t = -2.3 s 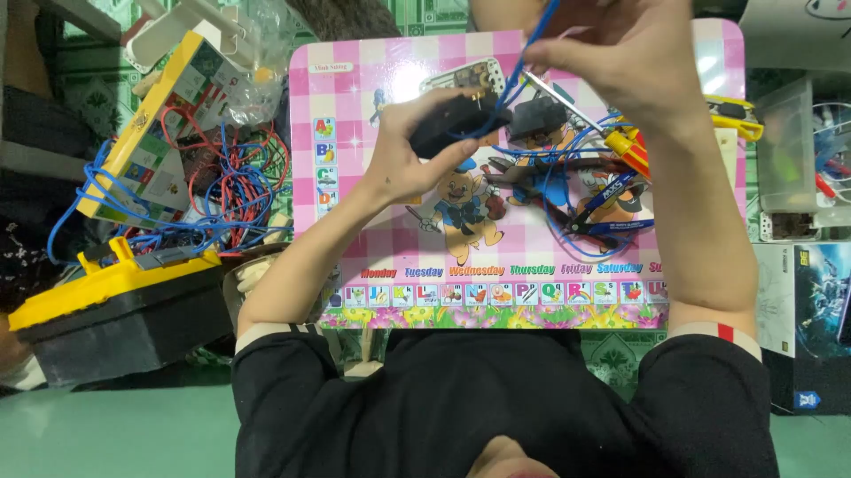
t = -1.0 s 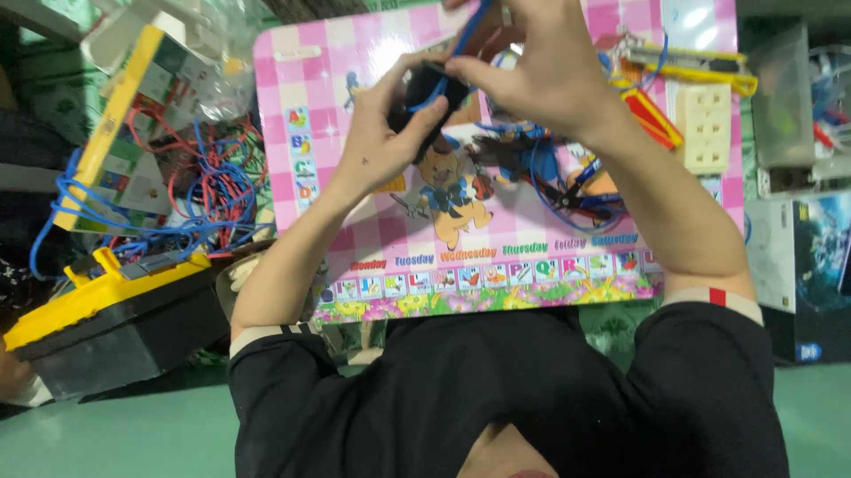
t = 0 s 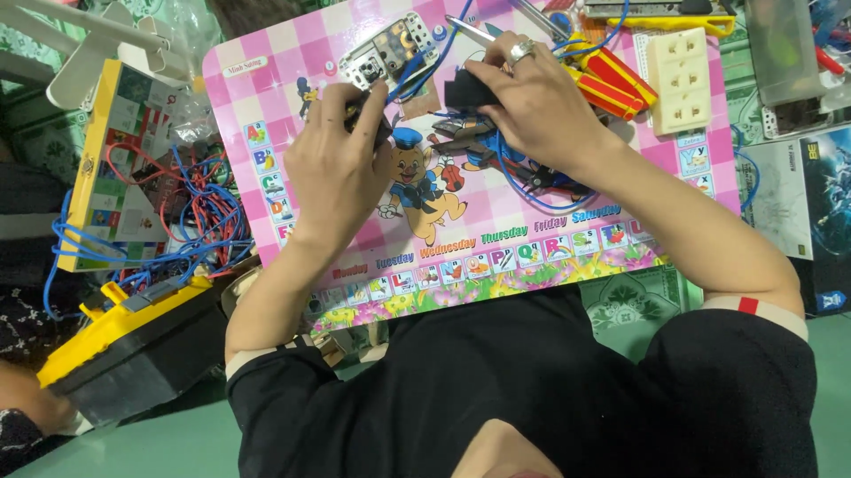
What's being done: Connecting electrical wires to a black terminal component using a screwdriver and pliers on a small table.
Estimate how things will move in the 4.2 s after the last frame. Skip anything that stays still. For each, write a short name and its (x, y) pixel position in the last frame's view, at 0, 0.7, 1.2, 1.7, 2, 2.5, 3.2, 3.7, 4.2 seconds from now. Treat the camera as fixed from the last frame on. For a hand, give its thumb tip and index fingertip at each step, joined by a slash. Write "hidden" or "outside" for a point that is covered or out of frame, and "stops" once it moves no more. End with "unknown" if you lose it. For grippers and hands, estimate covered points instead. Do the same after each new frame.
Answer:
black socket block with brass strips: (367, 122) (353, 154) (289, 165) (289, 165) (289, 165) (284, 180) (265, 192) (249, 204) (239, 216)
black circuit breaker: (471, 88) (537, 82) (537, 84) (539, 72) (540, 72) (527, 95) (527, 98) (504, 120) (487, 84)
pair of blue wire leads: hidden hidden hidden (463, 190) (468, 195) (442, 122) (431, 120) (433, 129) (438, 152)
left hand: (364, 126)/(379, 88) (405, 159)/(364, 136) (416, 136)/(404, 98) (444, 155)/(445, 135) (450, 182)/(442, 172) (422, 131)/(427, 122) (410, 129)/(421, 118) (426, 137)/(427, 130) (446, 156)/(448, 146)
right hand: (486, 107)/(474, 61) (536, 100)/(549, 42) (522, 91)/(527, 56) (510, 83)/(522, 47) (508, 80)/(523, 49) (510, 107)/(505, 74) (499, 116)/(511, 77) (464, 150)/(472, 102) (455, 146)/(458, 141)

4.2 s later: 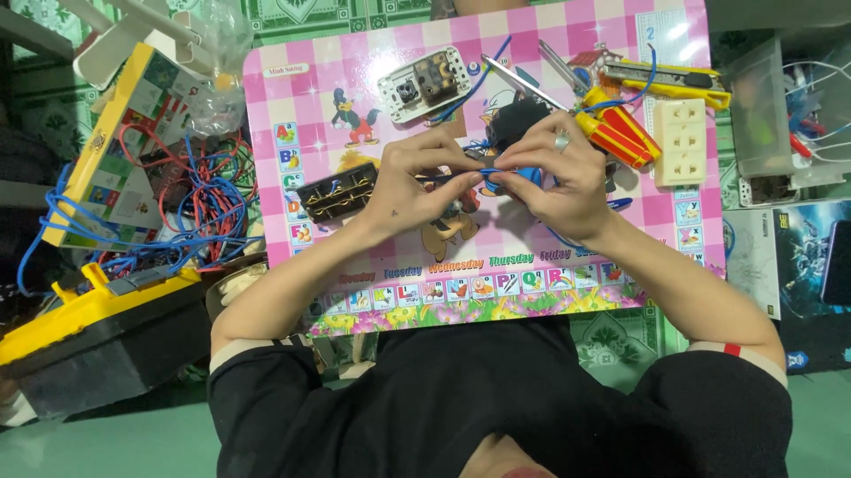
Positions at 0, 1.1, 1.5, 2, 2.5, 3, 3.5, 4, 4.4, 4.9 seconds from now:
black socket block with brass strips: (338, 194) (358, 227) (345, 232) (345, 233) (333, 218) (331, 212) (331, 212) (329, 206) (321, 210) (317, 211)
black circuit breaker: (516, 122) (516, 122) (516, 122) (516, 122) (516, 122) (516, 122) (522, 132) (537, 148) (530, 164) (519, 171)
pair of blue wire leads: (476, 173) (483, 174) (470, 176) (474, 187) (476, 171) (467, 164) (469, 154) (468, 171) (449, 181) (436, 184)
left hand: (482, 178)/(486, 169) (487, 178)/(485, 173) (480, 170)/(485, 181) (483, 171)/(480, 184) (474, 161)/(473, 153) (466, 156)/(469, 149) (465, 159)/(470, 139) (477, 175)/(477, 152) (476, 177)/(471, 174) (476, 177)/(479, 175)
right hand: (492, 169)/(497, 165) (488, 181)/(493, 187) (479, 184)/(479, 190) (475, 198)/(477, 205) (483, 184)/(487, 168) (476, 188)/(514, 134) (505, 143)/(504, 115) (512, 153)/(522, 137) (502, 172)/(520, 150) (497, 176)/(506, 160)

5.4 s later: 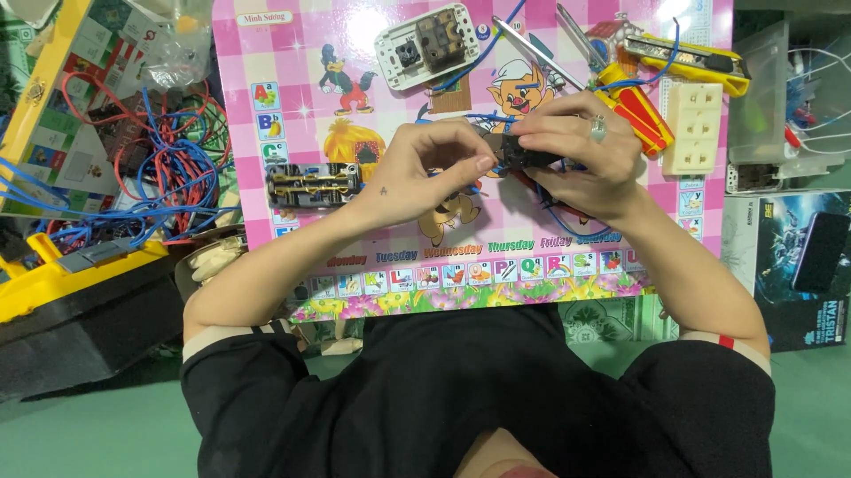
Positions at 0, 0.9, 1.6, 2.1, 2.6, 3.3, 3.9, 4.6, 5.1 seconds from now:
black circuit breaker: (535, 151) (531, 163) (526, 165) (524, 167) (522, 167) (522, 165) (518, 172) (518, 178) (523, 168)
left hand: (492, 160)/(493, 169) (491, 153)/(495, 152) (489, 157)/(494, 153) (486, 157)/(487, 154) (482, 156)/(490, 154) (484, 158)/(487, 157) (482, 161)/(482, 159) (468, 163)/(485, 148) (474, 158)/(492, 145)
right hand: (509, 156)/(522, 139) (511, 147)/(507, 148) (513, 144)/(502, 149) (513, 143)/(497, 146) (507, 148)/(495, 144) (509, 155)/(498, 145) (497, 166)/(488, 156) (500, 162)/(490, 164) (500, 165)/(501, 155)

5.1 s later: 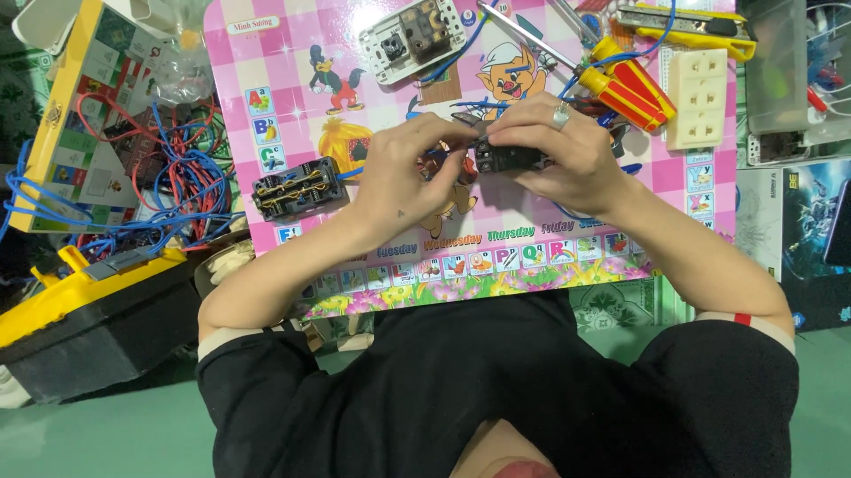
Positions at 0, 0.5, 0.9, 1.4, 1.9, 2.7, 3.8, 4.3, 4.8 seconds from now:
black circuit breaker: (511, 154) (516, 144) (528, 131) (524, 133) (527, 135) (523, 141) (515, 156) (511, 154) (508, 151)
pair of blue wire leads: (436, 157) (450, 162) (448, 137) (370, 157) (446, 140) (446, 154) (438, 156) (438, 154) (443, 147)
left hand: (460, 147)/(477, 133) (489, 169)/(483, 141) (472, 141)/(490, 124) (490, 162)/(498, 129) (468, 141)/(484, 120) (482, 145)/(483, 130) (472, 152)/(484, 128) (470, 159)/(477, 134) (474, 152)/(492, 125)
right hand: (486, 153)/(483, 142) (493, 152)/(496, 123) (502, 154)/(510, 110) (504, 154)/(500, 102) (509, 151)/(506, 104) (511, 157)/(499, 120) (505, 164)/(490, 133) (507, 163)/(489, 131) (511, 158)/(494, 127)

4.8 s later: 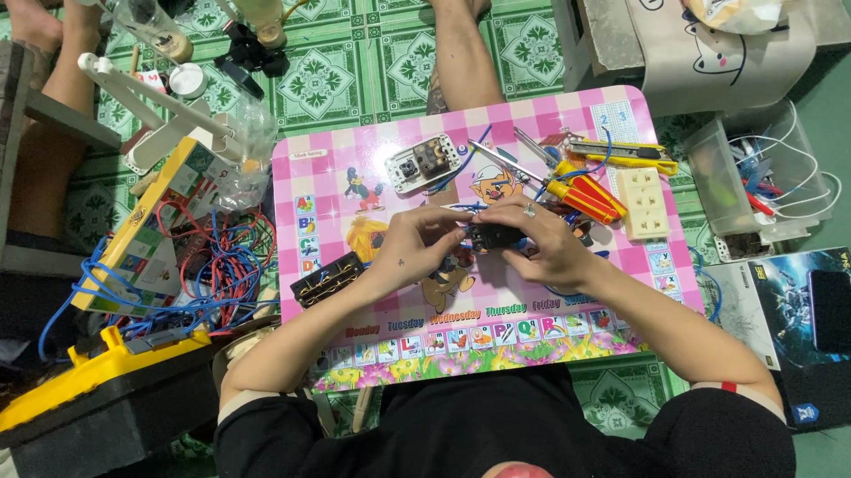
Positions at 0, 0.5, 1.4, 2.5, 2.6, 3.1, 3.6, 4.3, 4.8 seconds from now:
black circuit breaker: (495, 236) (494, 238) (488, 218) (460, 180) (462, 180) (468, 182) (464, 187) (466, 190) (471, 197)
red and yellow screwdriver: (553, 186) (553, 186) (553, 186) (563, 159) (562, 169) (660, 148) (569, 171) (507, 193) (492, 192)
pair of blue wire leads: (445, 234) (449, 233) (442, 232) (431, 214) (432, 215) (439, 215) (435, 219) stops
left hand: (469, 237)/(481, 218) (468, 239)/(483, 214) (462, 231)/(469, 210) (434, 199)/(436, 178) (436, 199)/(437, 179) (441, 203)/(442, 182) (438, 207)/(441, 184) (440, 209)/(443, 189) (446, 215)/(450, 197)
right hand: (498, 243)/(482, 218) (496, 245)/(477, 221) (493, 227)/(515, 180) (563, 155)/(562, 147) (558, 177)/(555, 146) (693, 158)/(723, 129) (579, 188)/(580, 142) (498, 211)/(515, 166) (481, 210)/(473, 156)

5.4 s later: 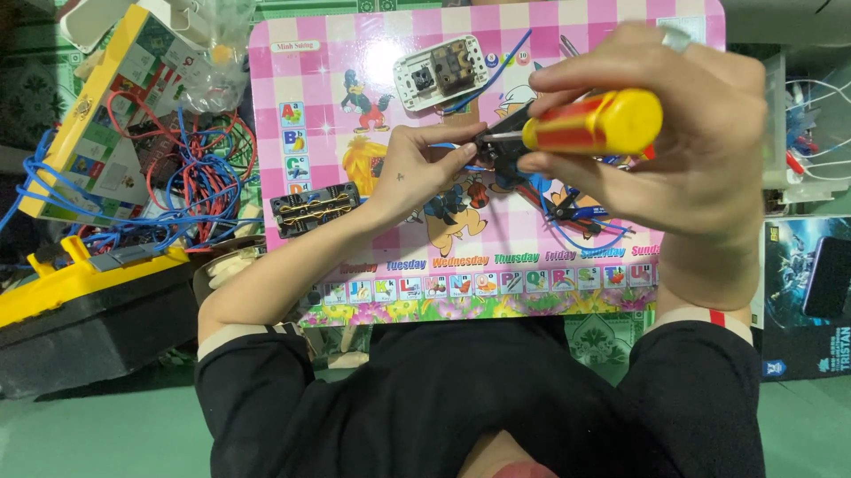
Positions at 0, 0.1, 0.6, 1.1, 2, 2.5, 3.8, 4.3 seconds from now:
black circuit breaker: (505, 135) (505, 135) (509, 150) (509, 137) (503, 124) (490, 104) (465, 74) (483, 78)
red and yellow screwdriver: (565, 129) (570, 124) (561, 81) (573, 91) (574, 129) (559, 146) (591, 168) (601, 185)
pair of blue wire leads: (449, 147) (449, 147) (449, 146) (450, 145) (453, 145) (454, 149) (356, 194) (359, 190)
left hand: (476, 148)/(484, 125) (477, 148)/(485, 125) (478, 144)/(485, 123) (477, 145)/(485, 125) (473, 143)/(479, 119) (459, 132)/(461, 108) (437, 117)/(439, 99) (457, 135)/(456, 108)
right hand: (512, 167)/(539, 79) (508, 177)/(537, 102) (502, 120)/(548, 65) (567, 84)/(611, 36) (628, 140)/(607, 123) (569, 163)/(606, 165) (617, 185)/(632, 169) (617, 207)/(619, 180)

